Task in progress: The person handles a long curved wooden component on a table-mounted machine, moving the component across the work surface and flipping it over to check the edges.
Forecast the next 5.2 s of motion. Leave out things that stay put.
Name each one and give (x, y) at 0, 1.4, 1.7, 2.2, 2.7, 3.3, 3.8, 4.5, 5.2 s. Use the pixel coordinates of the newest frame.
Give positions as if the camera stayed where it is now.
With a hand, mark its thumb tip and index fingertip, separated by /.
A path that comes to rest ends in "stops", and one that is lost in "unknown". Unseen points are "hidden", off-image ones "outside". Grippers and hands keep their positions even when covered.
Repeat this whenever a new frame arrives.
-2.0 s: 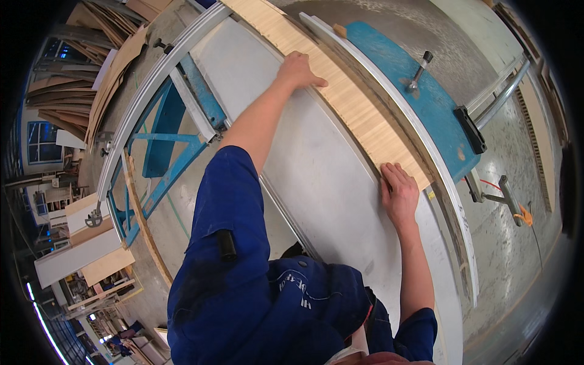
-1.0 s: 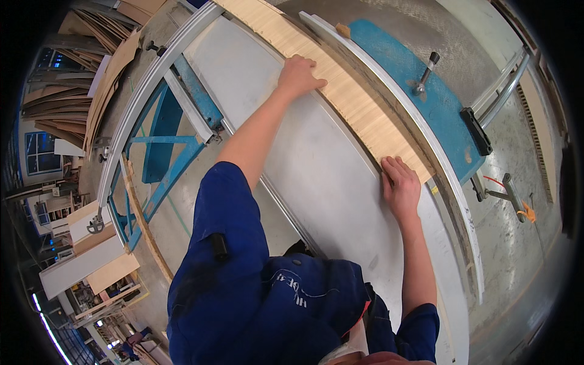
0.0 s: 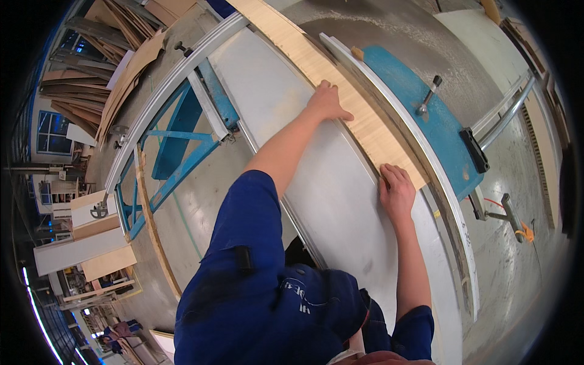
long curved wooden board: (338, 86) (307, 68) (307, 69) (300, 56) (326, 83) (339, 98) (339, 99) (341, 101) (342, 105)
left hand: (350, 118)/(334, 91) (362, 144)/(349, 123) (364, 148)/(349, 129) (363, 146)/(348, 125) (363, 148)/(345, 122) (361, 146)/(342, 122) (358, 144)/(339, 123) (358, 141)/(339, 116) (326, 131)/(305, 112)
right hand: (386, 178)/(386, 167) (377, 176)/(376, 166) (377, 175)/(376, 165) (376, 174)/(374, 164) (374, 178)/(373, 170) (372, 175)/(371, 168) (368, 172)/(367, 165) (368, 168)/(366, 162) (367, 163)/(364, 157)

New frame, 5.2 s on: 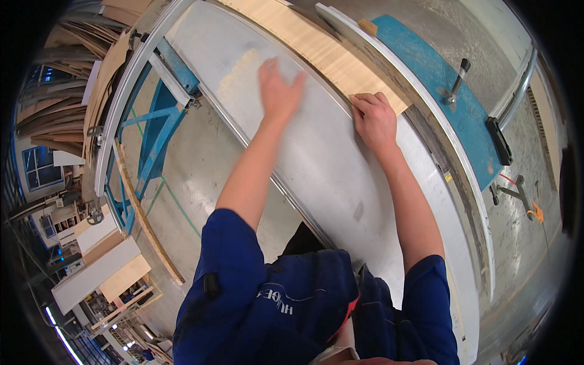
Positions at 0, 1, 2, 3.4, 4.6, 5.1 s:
grey sliding saw table with blue frame: (324, 153) (318, 145) (314, 138) (308, 133) (303, 127) (300, 123)
left hand: (302, 77)/(273, 62) (239, 97)/(221, 117) (236, 90)/(220, 112) (233, 87)/(217, 106) (231, 83)/(215, 102) (231, 81)/(214, 100)
right hand: (358, 105)/(354, 99) (348, 93)/(344, 86) (341, 83)/(337, 78) (334, 75)/(331, 70) (329, 69)/(325, 65) (328, 68)/(324, 63)

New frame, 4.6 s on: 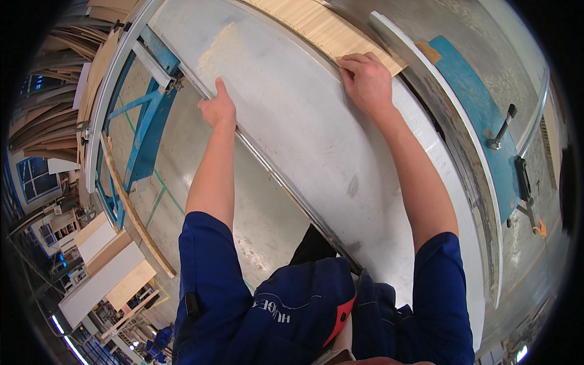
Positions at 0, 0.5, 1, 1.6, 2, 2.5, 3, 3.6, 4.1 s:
long curved wooden board: (324, 29) (323, 28) (323, 26) (323, 26) (310, 18) outside (242, 2) (209, 7) (208, 8)
grey sliding saw table with blue frame: (315, 139) (313, 138) (313, 137) (311, 135) (309, 128) (308, 109) (306, 107) (381, 127) (381, 127)
left hand: (221, 80)/(203, 102) (220, 78)/(202, 100) (220, 77)/(201, 98) (218, 75)/(200, 96) (216, 70)/(199, 92) (217, 68)/(202, 88) (218, 69)/(204, 88) (255, 39)/(257, 48) (286, 41)/(289, 44)
right hand: (346, 68)/(341, 62) (345, 67)/(340, 59) (343, 63)/(339, 57) (341, 60)/(336, 54) (336, 53)/(332, 48) (337, 52)/(322, 37) (327, 61)/(310, 47) (334, 88)/(315, 71) (347, 103)/(329, 87)

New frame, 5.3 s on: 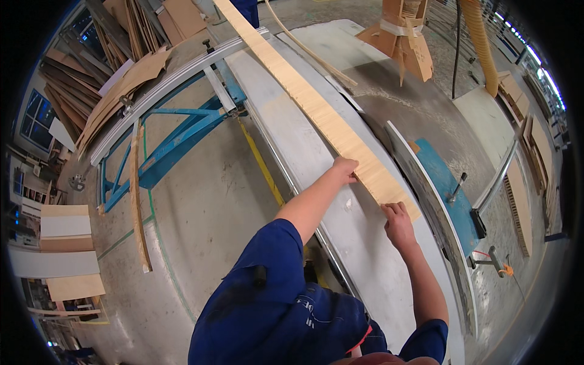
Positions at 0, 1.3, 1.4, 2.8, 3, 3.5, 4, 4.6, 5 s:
long curved wooden board: (319, 111) (387, 229) (396, 243) (392, 229) (395, 239) (405, 284) (415, 333) outside outside
left hand: (359, 162)/(357, 162) (431, 285)/(428, 282) (429, 286)/(422, 287) (382, 224)/(387, 222) (397, 251)/(404, 251) (414, 313)/(420, 312) (416, 349)/(419, 350) (388, 351)/(418, 341) outside/(423, 361)
right hand: (392, 222)/(384, 207) (452, 348)/(450, 339) (455, 356)/(454, 347) outside/(432, 359) (445, 344)/(447, 329) (458, 359)/(462, 355) outside unknown

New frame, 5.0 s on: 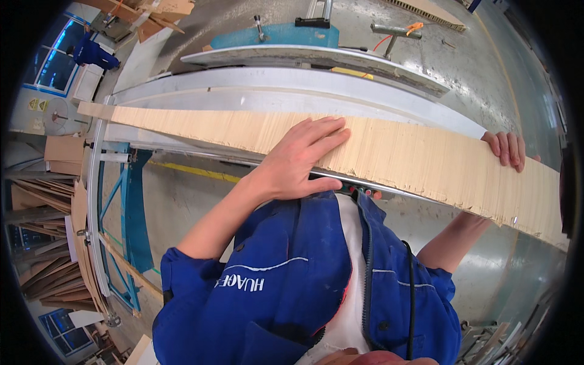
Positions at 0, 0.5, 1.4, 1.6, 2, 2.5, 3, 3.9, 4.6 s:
long curved wooden board: (351, 148) (355, 158) (377, 168) (409, 164) (464, 145) hidden hidden hidden (416, 156)
left hand: (341, 184)/(346, 129) (367, 191)/(380, 147) (371, 204)/(397, 161) (379, 201)/(409, 158) (381, 142)/(396, 118) (342, 153)/(319, 140) (314, 175)/(262, 164) (378, 127)/(366, 126) (391, 166)/(409, 152)
right hand: (530, 153)/(519, 171) (528, 171)/(513, 193) (520, 183)/(510, 200) (520, 169)/(516, 181) (543, 121)/(539, 126) unknown

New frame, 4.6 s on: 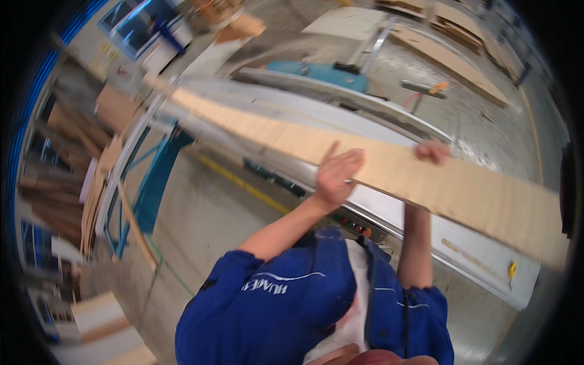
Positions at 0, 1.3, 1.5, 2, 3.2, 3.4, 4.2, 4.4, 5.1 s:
long curved wooden board: (370, 164) (286, 153) (274, 143) (283, 154) (314, 194) (302, 174) (253, 119) (252, 118) (290, 154)
left hand: (351, 174)/(363, 160) (255, 136)/(263, 136) (256, 135)/(264, 135) (265, 142)/(273, 141) (276, 173)/(295, 169) (282, 178)/(301, 170) (287, 176)/(302, 154) (287, 177)/(302, 155) (285, 180)/(301, 168)
right hand: (438, 156)/(437, 156) (518, 249)/(518, 245) (510, 298)/(511, 267) (493, 314)/(497, 299) (449, 350)/(449, 342) (450, 328)/(448, 322) (451, 255)/(448, 251) (450, 254)/(447, 250) (445, 312)/(445, 307)

